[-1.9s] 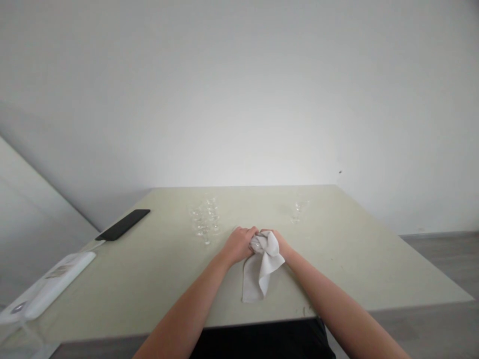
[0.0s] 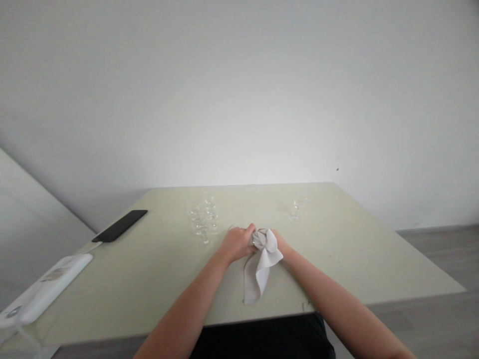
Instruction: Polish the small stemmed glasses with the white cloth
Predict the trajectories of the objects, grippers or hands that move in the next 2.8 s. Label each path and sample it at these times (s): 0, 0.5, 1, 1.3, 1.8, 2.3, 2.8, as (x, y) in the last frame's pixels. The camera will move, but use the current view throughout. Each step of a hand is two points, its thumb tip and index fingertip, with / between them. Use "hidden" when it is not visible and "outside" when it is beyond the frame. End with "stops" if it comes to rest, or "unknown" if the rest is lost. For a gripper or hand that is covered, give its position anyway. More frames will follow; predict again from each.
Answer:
white cloth: (263, 259) (263, 233) (267, 236) (266, 240) (263, 246) (259, 248) (263, 245)
small clear stemmed glass: (254, 239) (248, 224) stops
left hand: (254, 245)/(254, 235) (256, 231)/(246, 220) (258, 229)/(249, 218) (258, 229)/(251, 217) (248, 222)/(253, 213) (250, 225)/(251, 214) (253, 226)/(250, 215)
right hand: (261, 244)/(261, 243) (263, 224)/(261, 225) (258, 238)/(258, 225) (255, 238)/(253, 234) (256, 239)/(253, 244) stops

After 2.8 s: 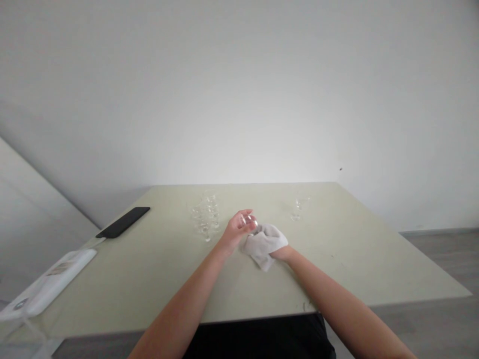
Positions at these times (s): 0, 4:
small clear stemmed glass: (251, 222) (301, 212)
left hand: (255, 225)/(251, 213) (213, 222)/(194, 216)
right hand: (254, 240)/(253, 240) (263, 226)/(258, 225)

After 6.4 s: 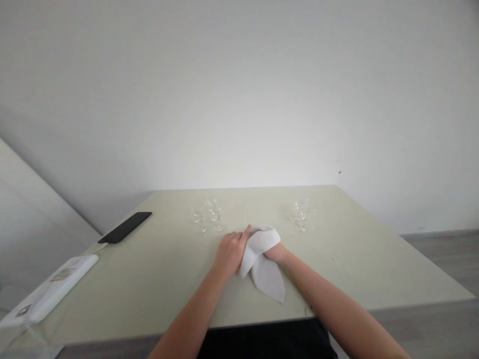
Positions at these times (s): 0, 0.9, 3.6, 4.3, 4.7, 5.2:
white cloth: (261, 256) (261, 258) (265, 262) (266, 263) (266, 264) (266, 244)
small clear stemmed glass: hidden hidden (249, 251) (248, 250) (248, 251) (239, 234)
left hand: (242, 245)/(250, 228) (244, 247)/(247, 239) (257, 262)/(254, 243) (258, 263)/(254, 242) (257, 264)/(254, 244) (250, 239)/(241, 226)
right hand: (252, 240)/(247, 239) (251, 247)/(247, 244) (253, 255)/(252, 256) (251, 250)/(251, 253) (251, 252)/(250, 253) (260, 233)/(255, 230)

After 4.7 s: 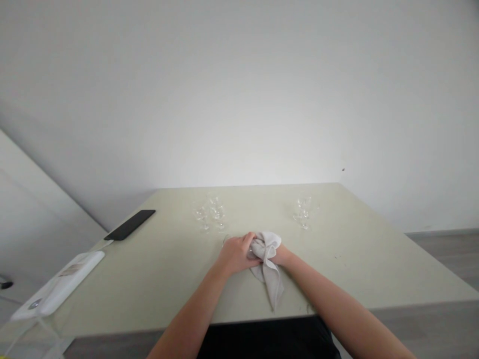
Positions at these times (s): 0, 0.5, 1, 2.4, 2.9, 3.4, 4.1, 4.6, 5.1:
white cloth: (268, 261) (269, 242) (262, 261) (258, 267) stops
small clear stemmed glass: (251, 248) (242, 232) (245, 231) stops
left hand: (259, 261)/(257, 241) (252, 236)/(243, 224) (242, 229)/(250, 223) (248, 231)/(245, 221) (248, 232)/(245, 222) (251, 234)/(246, 225) stops
right hand: (254, 250)/(252, 251) (262, 230)/(258, 228) (252, 246)/(251, 250) (252, 244)/(247, 246) stops

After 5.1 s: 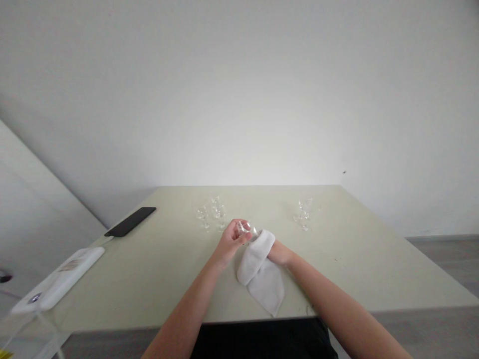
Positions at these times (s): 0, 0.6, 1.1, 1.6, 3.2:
white cloth: (259, 267) (259, 268) (259, 268) (258, 268) (259, 255)
left hand: (251, 234)/(247, 226) (251, 234)/(247, 225) (253, 236)/(248, 224) (252, 235)/(248, 224) (252, 235)/(242, 215)

